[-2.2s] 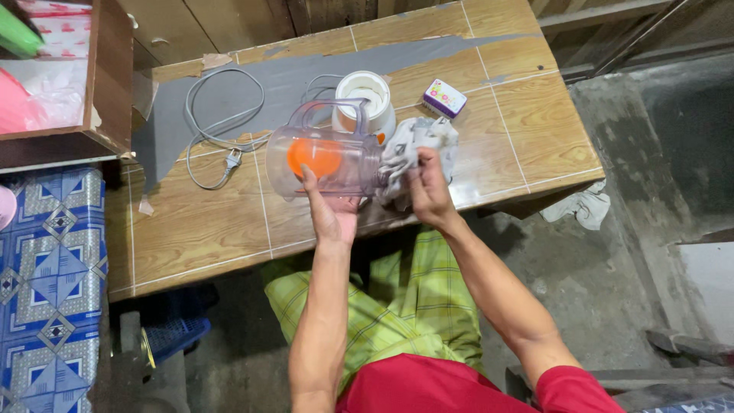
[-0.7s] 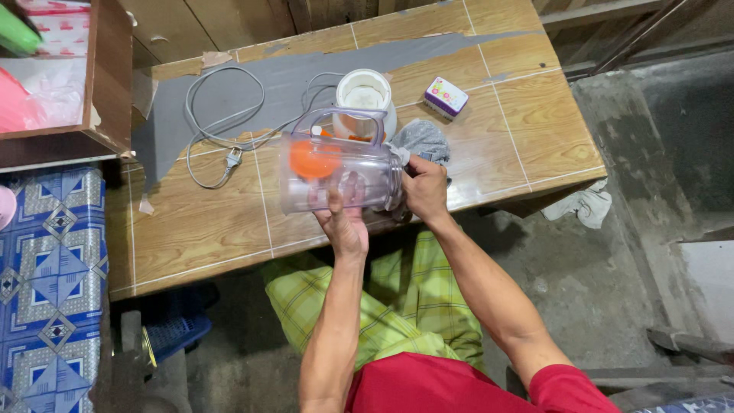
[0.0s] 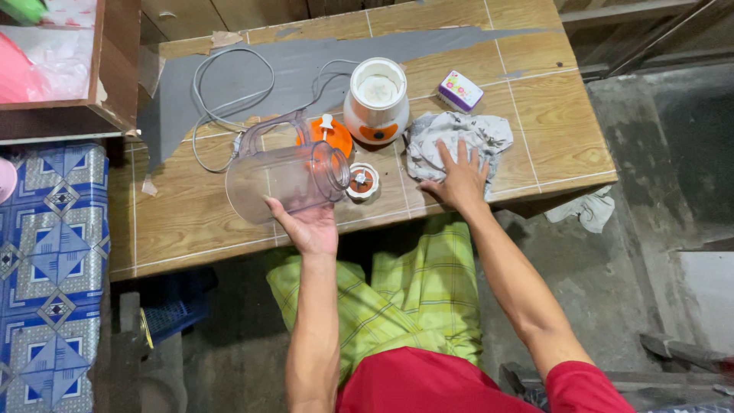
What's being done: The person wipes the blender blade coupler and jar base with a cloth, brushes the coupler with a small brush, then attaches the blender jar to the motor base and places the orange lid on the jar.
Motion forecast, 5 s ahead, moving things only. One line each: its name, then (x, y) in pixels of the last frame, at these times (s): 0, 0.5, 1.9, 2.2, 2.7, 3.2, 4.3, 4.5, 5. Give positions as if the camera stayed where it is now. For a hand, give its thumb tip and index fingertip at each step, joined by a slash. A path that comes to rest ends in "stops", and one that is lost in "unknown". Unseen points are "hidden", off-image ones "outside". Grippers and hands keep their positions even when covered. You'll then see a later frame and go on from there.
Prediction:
clear plastic blender jar: (284, 180) (282, 186) (305, 183) (301, 182) (298, 183) (304, 181) (310, 179) (315, 179) (309, 175)
grey patterned cloth: (458, 146) (471, 140) (474, 151) stops
white and orange blade coupler: (361, 181) (361, 181) (382, 176) (379, 177) (377, 181) (371, 182) (377, 176) stops
left hand: (265, 202)/(291, 174) (262, 206)/(286, 181) (292, 200)/(296, 183) (290, 202)/(292, 186) (285, 206)/(288, 188) (294, 201)/(296, 182) (311, 201)/(297, 181) (314, 212)/(294, 177) (310, 208)/(291, 175)
right hand: (425, 187)/(439, 142) (446, 172)/(459, 136) (382, 206)/(389, 155) (380, 207)/(382, 154) (382, 213)/(379, 156) (376, 211)/(372, 159) (390, 208)/(386, 149) (395, 189)/(380, 151) (390, 186)/(377, 162)

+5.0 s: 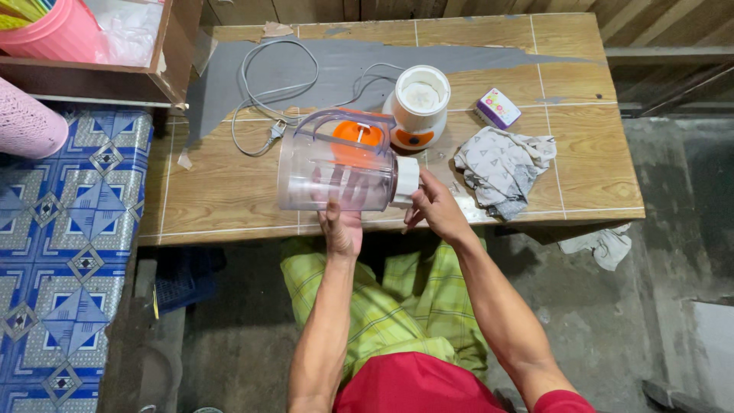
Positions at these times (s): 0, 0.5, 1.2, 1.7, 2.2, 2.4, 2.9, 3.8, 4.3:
left hand: (334, 202)/(318, 169) (334, 204)/(316, 165) (342, 204)/(318, 161) (347, 199)/(315, 158) (352, 201)/(322, 164) (357, 203)/(322, 164) (355, 202)/(321, 166) (369, 211)/(325, 164) (351, 197)/(323, 163)
right hand: (414, 193)/(403, 168) (418, 197)/(419, 158) (427, 173)/(400, 171) (425, 177)/(399, 173) (418, 193)/(399, 176) (424, 177)/(395, 180) (425, 174)/(395, 177) (426, 173)/(393, 183) (421, 180)/(394, 191)

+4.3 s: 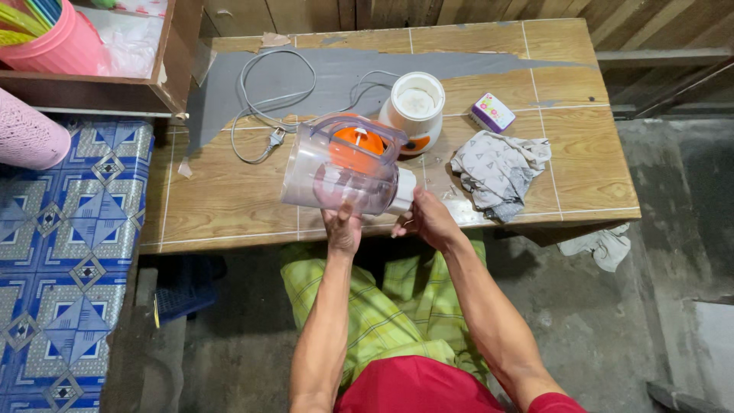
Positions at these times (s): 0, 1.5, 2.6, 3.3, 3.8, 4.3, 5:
white and orange blade coupler: (403, 189) (395, 182) (405, 182) (409, 178) (411, 182) (421, 185) (393, 183)
left hand: (350, 202)/(322, 169) (324, 195)/(346, 168) (334, 197)/(340, 168) (329, 197)/(324, 167) (344, 200)/(330, 165) (358, 202)/(333, 164) (324, 191)/(361, 170)
right hand: (419, 184)/(393, 196) (396, 201)/(409, 151) (415, 184)/(412, 155) (410, 206)/(417, 151) (408, 215)/(417, 153) (417, 223)/(426, 160) (414, 191)/(432, 171)

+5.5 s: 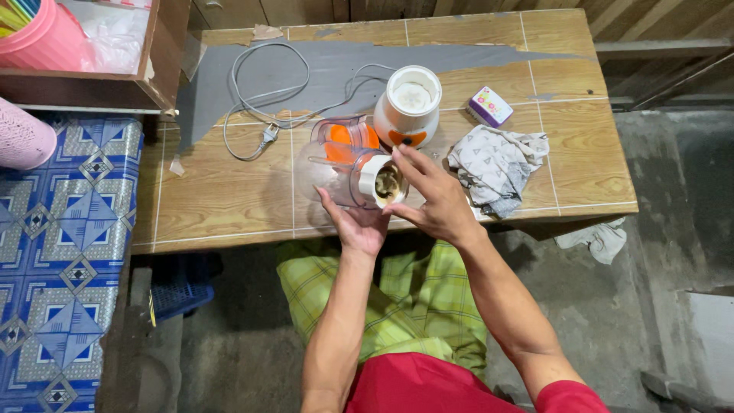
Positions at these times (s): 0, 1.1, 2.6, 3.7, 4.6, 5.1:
clear plastic blender jar: (336, 173) (329, 173) (333, 173) (263, 147) (307, 96) (367, 48)
white and orange blade coupler: (383, 180) (383, 180) (398, 185) (331, 147) (374, 117) (405, 94)
left hand: (318, 189)/(357, 168) (313, 192)/(350, 169) (335, 201)/(319, 169) (258, 170)/(280, 139) (316, 123)/(284, 104) (401, 81)/(339, 45)
right hand: (388, 213)/(396, 153) (386, 207)/(395, 164) (421, 172)/(404, 160) (390, 130)/(450, 76) (390, 130)/(452, 74) (395, 119)/(431, 65)

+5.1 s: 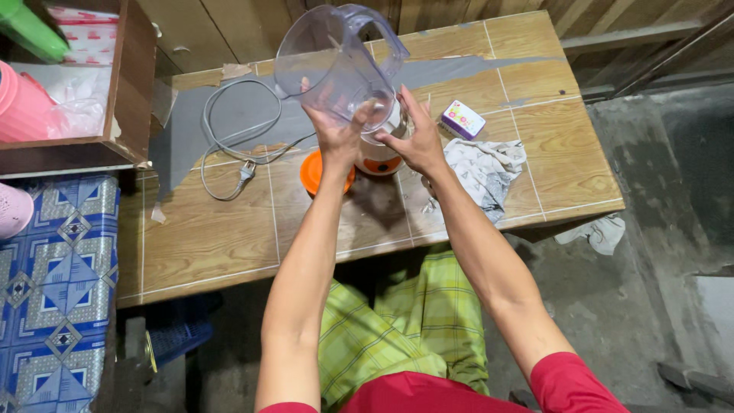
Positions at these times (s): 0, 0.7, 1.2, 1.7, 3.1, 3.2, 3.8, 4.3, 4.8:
clear plastic blender jar: (336, 75) (380, 71) stops
left hand: (372, 103)/(309, 75) (404, 118)/(347, 65) (403, 120)/(351, 64) (405, 122)/(351, 57) (396, 131)/(341, 62) (397, 130)/(342, 63) (393, 131)/(344, 63) (398, 135)/(341, 69) (395, 135)/(337, 64)
right hand: (374, 138)/(403, 82) (381, 142)/(422, 83) (383, 133)/(431, 81) (390, 129)/(451, 61) (392, 119)/(441, 70) (390, 117)/(439, 71) (389, 118)/(435, 82) (397, 123)/(434, 95) (401, 119)/(425, 95)

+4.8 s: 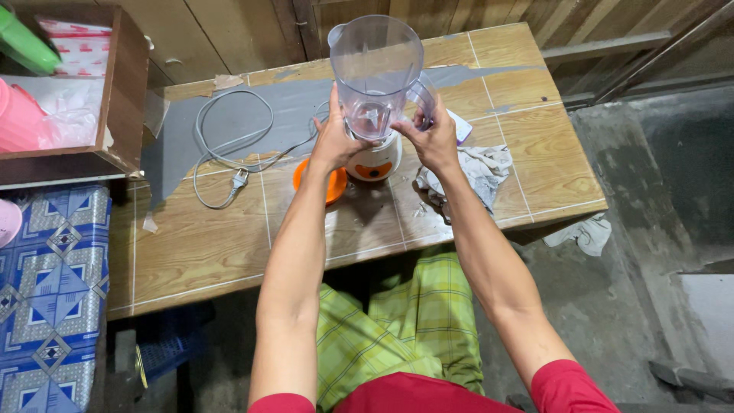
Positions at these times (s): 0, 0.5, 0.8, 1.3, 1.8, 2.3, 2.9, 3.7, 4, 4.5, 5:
clear plastic blender jar: (375, 78) (374, 80) (370, 86) (373, 88) (375, 88) (377, 87) (380, 85) (349, 92) (357, 89) stops
grey patterned cloth: (466, 179) (466, 179) (466, 179) (466, 179) (466, 179) (466, 179) (466, 179) (466, 179) (473, 184) (397, 191) (264, 206)
white and orange blade coupler: (370, 126) (370, 125) (370, 127) (370, 131) (369, 133) (371, 134) (373, 132) (350, 138) (355, 135) stops
white blender motor base: (372, 148) (372, 148) (372, 148) (372, 148) (372, 148) (369, 150) (370, 149) (349, 154) (356, 153) stops
orange blender lid: (320, 180) (320, 180) (320, 180) (320, 180) (321, 176) (321, 176) (278, 203) (280, 197) (277, 200) (279, 213) (236, 236)
left hand: (386, 142)/(328, 74) (389, 141)/(325, 76) (386, 143)/(331, 78) (381, 149)/(328, 83) (357, 171)/(299, 131) (346, 193)/(294, 160) (304, 220)/(249, 200) (306, 223)/(249, 196) (305, 225)/(247, 200) (307, 236)/(250, 212) (269, 261)/(207, 240)
right hand: (392, 126)/(414, 103) (393, 125)/(414, 126) (391, 130)/(413, 133) (392, 129)/(414, 133) (391, 137)/(411, 115) (358, 166)/(398, 120) (353, 157)/(393, 128) (343, 167)/(367, 123) (407, 172)/(446, 138) (376, 212)/(386, 183) (264, 202)/(256, 199)

